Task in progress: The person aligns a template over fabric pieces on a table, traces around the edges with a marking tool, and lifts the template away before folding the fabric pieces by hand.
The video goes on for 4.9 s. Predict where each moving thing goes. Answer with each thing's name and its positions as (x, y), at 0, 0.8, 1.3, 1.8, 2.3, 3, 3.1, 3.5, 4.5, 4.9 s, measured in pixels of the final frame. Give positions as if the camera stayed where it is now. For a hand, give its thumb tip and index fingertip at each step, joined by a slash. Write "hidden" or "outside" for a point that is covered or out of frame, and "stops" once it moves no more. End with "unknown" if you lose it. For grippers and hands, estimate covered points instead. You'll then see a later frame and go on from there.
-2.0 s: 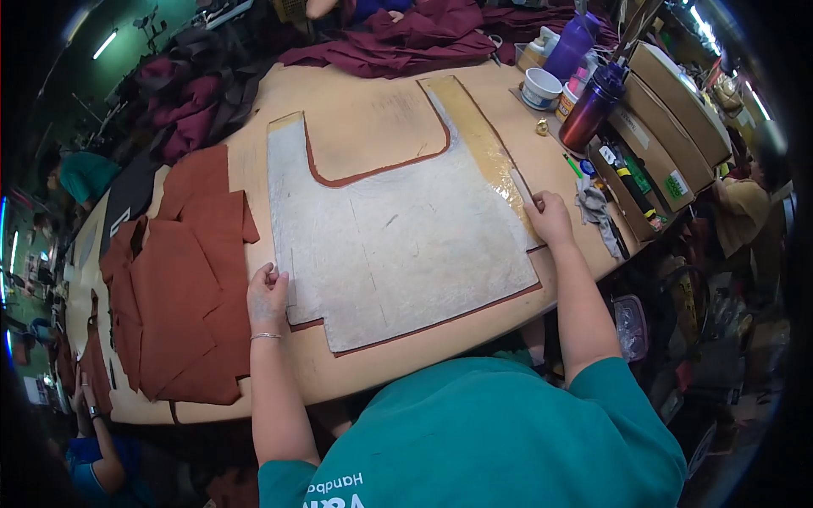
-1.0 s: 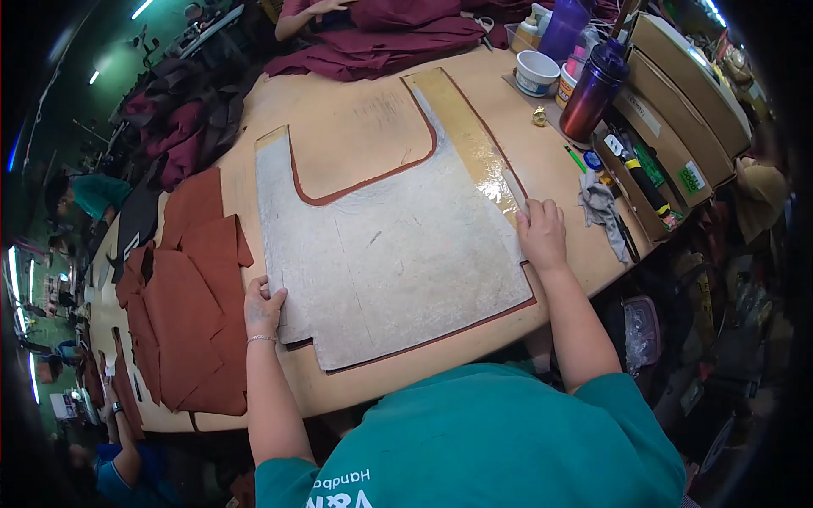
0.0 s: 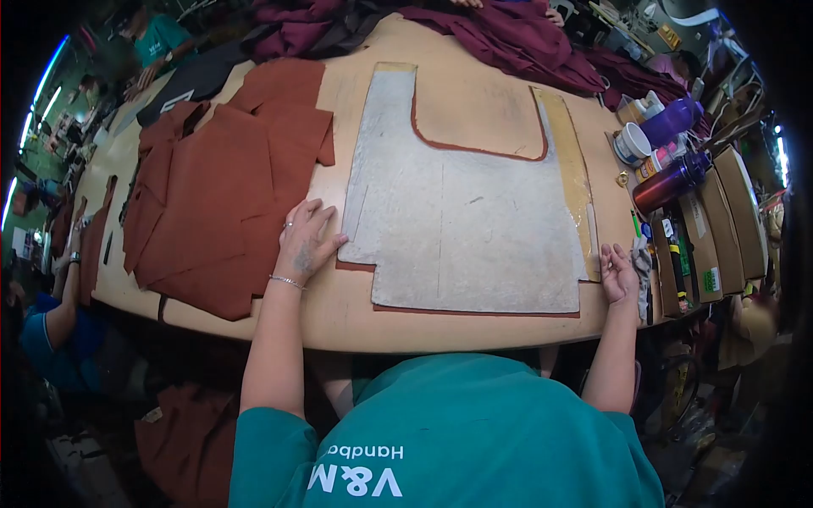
grey U-shaped bag template with yellow tape: (467, 213) (467, 213) (467, 213) (467, 213) (467, 213) (467, 213) (467, 213) (467, 213) (493, 235) (480, 218)
small dark marking tool: hidden (398, 271) (372, 259) (352, 261) (353, 259) (402, 267) (419, 299) (488, 270) (611, 271) (611, 270)
left hand: (341, 239)/(329, 209) (394, 278)/(393, 275) (329, 237)/(326, 217) (340, 250)/(340, 214) (339, 252)/(353, 230) (339, 252)/(353, 230) (347, 254)/(356, 228) (377, 303)/(367, 268) (374, 304)/(374, 288) (374, 304)/(376, 290)
right hand: (614, 251)/(614, 243) (403, 260)/(402, 244) (365, 263)/(364, 258) (347, 264)/(351, 261) (347, 262)/(351, 258) (396, 272)/(400, 270) (409, 299)/(412, 296) (489, 274)/(483, 271) (593, 275)/(607, 278) (595, 275)/(608, 277)

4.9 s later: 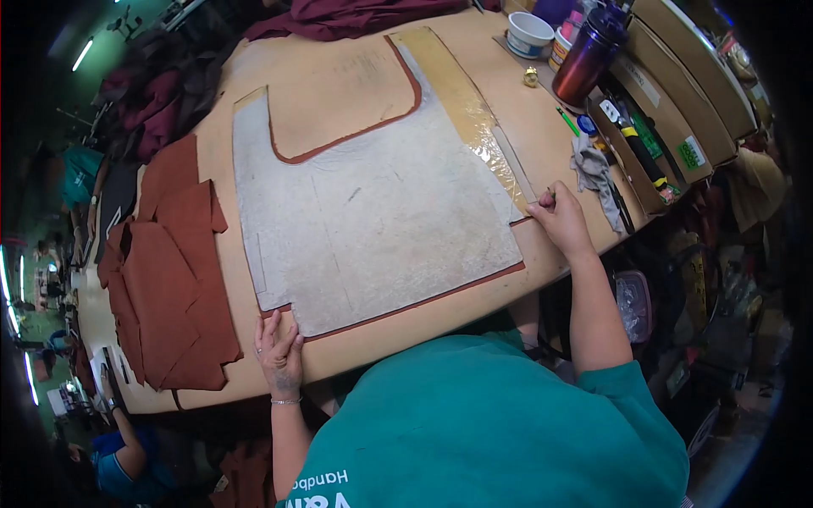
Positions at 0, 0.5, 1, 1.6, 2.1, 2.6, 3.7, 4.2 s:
grey U-shaped bag template with yellow tape: (372, 206) (360, 206) (361, 206) (365, 205) (368, 204) (359, 205) stops
left hand: (301, 338)/(297, 325) (254, 302)/(245, 293) (264, 284)/(250, 273) (266, 286)/(250, 274) (265, 286)/(250, 273) (266, 287)/(250, 274) (264, 289)/(248, 274) (266, 295)/(251, 278)
right hand: (530, 207)/(549, 203) (529, 190)/(542, 192) (522, 191)/(540, 191) unknown

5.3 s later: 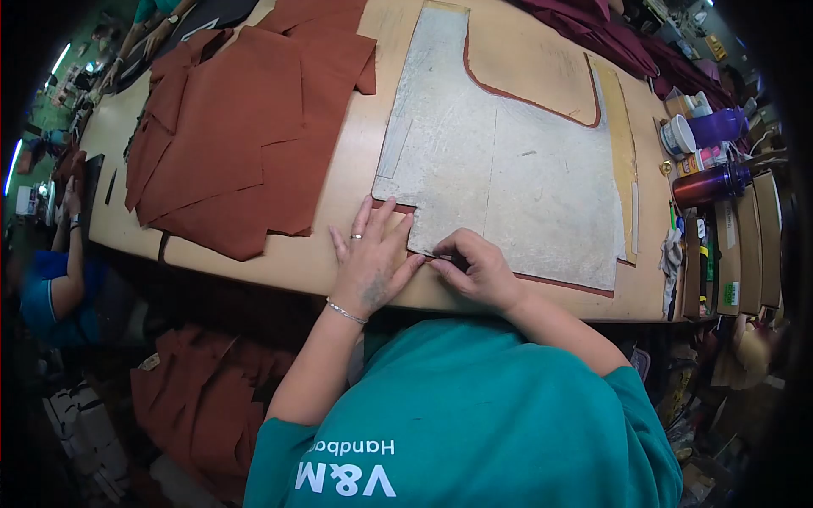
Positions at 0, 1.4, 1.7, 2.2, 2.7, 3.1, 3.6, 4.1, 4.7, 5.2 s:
small dark marking tool: (440, 257) (427, 255) (438, 259) (553, 279) (633, 288) (458, 255) (431, 254) (639, 294) (431, 251) (499, 262)
right hand: (438, 265)/(442, 254) (425, 261)/(431, 253) (435, 264)/(442, 258) (551, 282)/(555, 281) (629, 289)/(631, 291) (453, 262)/(457, 255) (430, 260)/(433, 254) (637, 296)/(640, 297) (426, 256)/(434, 252) (491, 268)/(499, 263)

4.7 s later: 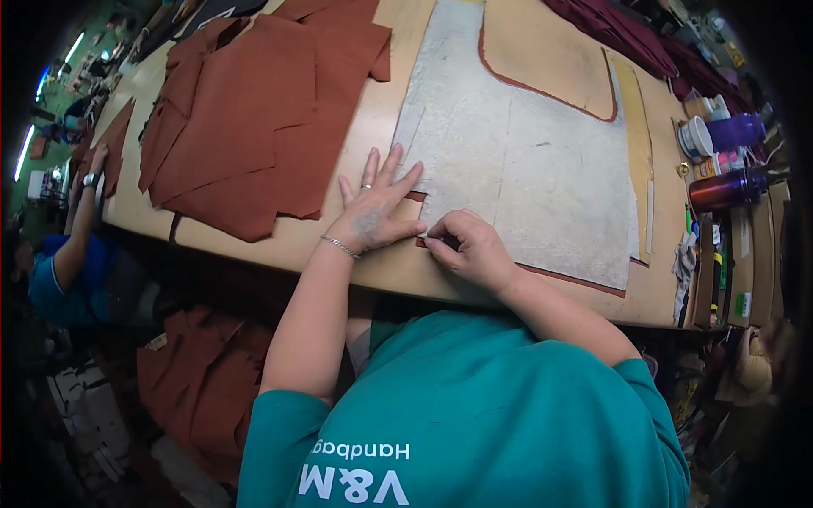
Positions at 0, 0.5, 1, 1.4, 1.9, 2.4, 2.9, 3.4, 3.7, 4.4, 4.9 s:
small dark marking tool: (438, 237) (508, 253) (658, 283) (641, 261) (636, 258) (675, 276) (615, 220) (544, 180) (542, 180) (551, 175) outside
left hand: (422, 232)/(418, 167) (420, 237)/(421, 167) (479, 237)/(499, 168) (612, 276)/(628, 257) (611, 273)/(629, 256) (610, 273)/(625, 256) (474, 224)/(480, 197) (465, 242)/(462, 208) (469, 139)/(458, 111) (471, 13)/(471, 3) (472, 11)/(472, 2)
right hand: (433, 243)/(441, 239) (499, 259)/(508, 254) (656, 283)/(657, 277) (639, 257)/(639, 256) (646, 258)/(647, 258) (674, 271)/(673, 272) (622, 215)/(617, 215) (549, 172)/(548, 176) (548, 171)/(549, 175) (544, 173)/(548, 173) outside

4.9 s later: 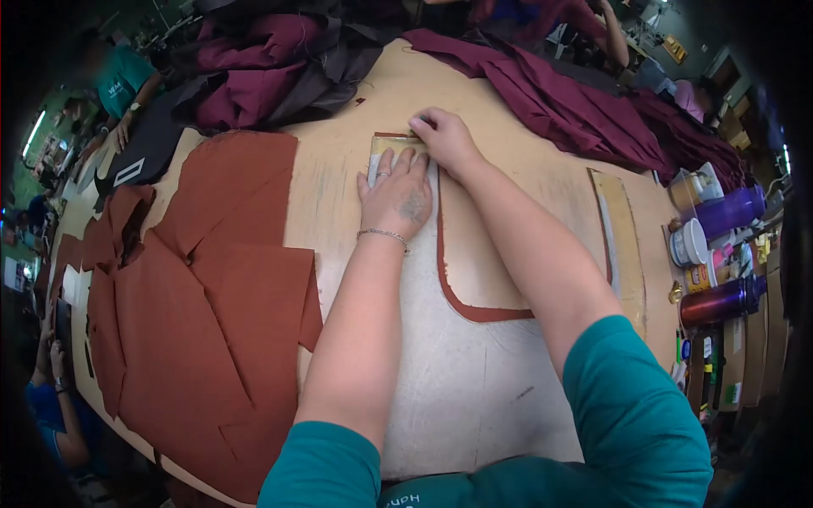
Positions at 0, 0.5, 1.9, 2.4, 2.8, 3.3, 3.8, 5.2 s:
small dark marking tool: (423, 123) (397, 122) hidden (457, 144) (447, 152) (474, 315) (450, 159) (615, 305)
right hand: (410, 121)/(414, 123) (389, 124)/(392, 120) (444, 268)/(446, 264) (450, 144)/(449, 146) (443, 155)/(444, 153) (475, 320)/(475, 311) (444, 161)/(445, 160) (613, 308)/(613, 304)

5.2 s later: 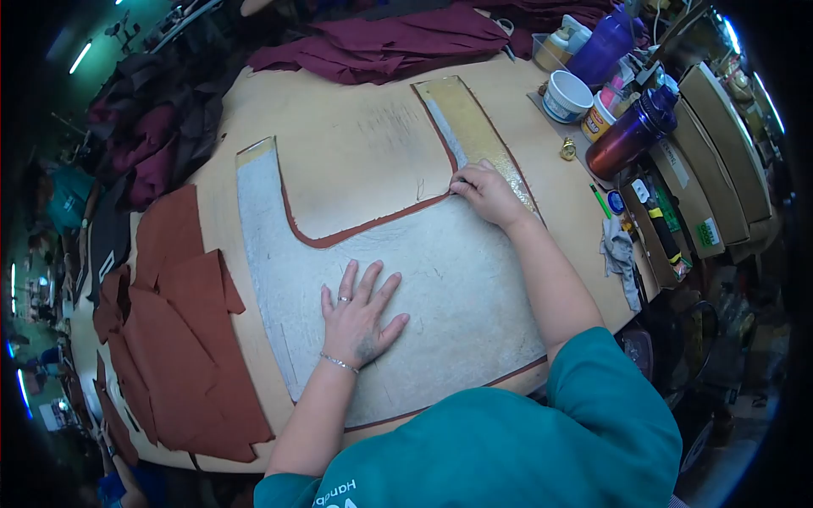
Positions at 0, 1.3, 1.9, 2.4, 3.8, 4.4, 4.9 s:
small dark marking tool: (457, 185) (447, 184) (422, 90) (451, 142) (416, 200) (422, 81) (427, 77)
left hand: (402, 320)/(395, 280) (493, 274)/(486, 239) (491, 268)/(484, 228) (490, 269)/(484, 229) (491, 271)/(483, 230) (492, 271)/(484, 227) (453, 156)/(451, 143)
right hand: (454, 188)/(457, 185) (443, 187)/(446, 187) (415, 90)/(419, 88) (451, 142)/(453, 139) (416, 205)/(416, 197) (415, 83)/(419, 81) (419, 72)/(425, 72)

